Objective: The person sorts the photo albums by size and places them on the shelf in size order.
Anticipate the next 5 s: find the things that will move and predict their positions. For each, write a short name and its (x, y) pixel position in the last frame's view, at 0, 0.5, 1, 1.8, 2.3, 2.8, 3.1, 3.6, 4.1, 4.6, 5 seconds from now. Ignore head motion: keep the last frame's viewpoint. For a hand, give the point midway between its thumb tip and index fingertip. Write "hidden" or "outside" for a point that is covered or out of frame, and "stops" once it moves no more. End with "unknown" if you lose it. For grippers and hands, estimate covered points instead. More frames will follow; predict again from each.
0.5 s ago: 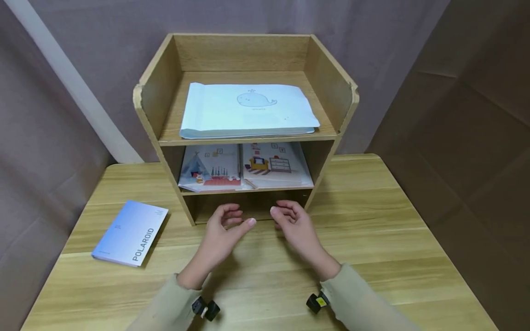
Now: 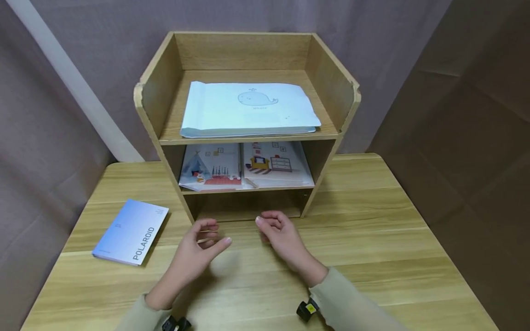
small blue Polaroid photo album: (131, 233) (131, 233) (139, 230) (141, 232) (150, 252) (165, 253) (168, 255) (188, 256) (218, 244) (240, 233) (247, 231)
left hand: (233, 229) (194, 230) (148, 216) (146, 224) (155, 244) (168, 245) (170, 247) (187, 251) (209, 241) (232, 235) (238, 232)
right hand: (268, 216) (247, 226) (222, 233) (204, 233) (201, 237) (198, 240) (200, 243) (215, 242) (245, 233) (268, 224) (273, 224)

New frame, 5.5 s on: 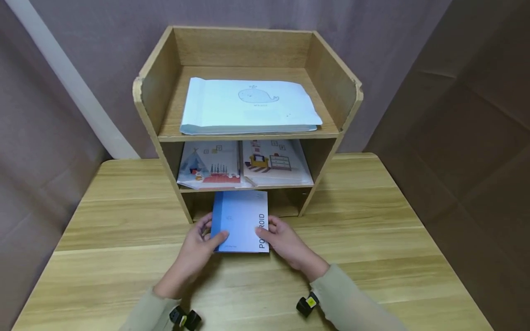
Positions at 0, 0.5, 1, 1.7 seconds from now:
small blue Polaroid photo album: (240, 221) (234, 210) (233, 209) (225, 202)
left hand: (231, 221) (225, 213) (226, 218) (218, 218)
right hand: (266, 223) (258, 226) (256, 228) (250, 223)

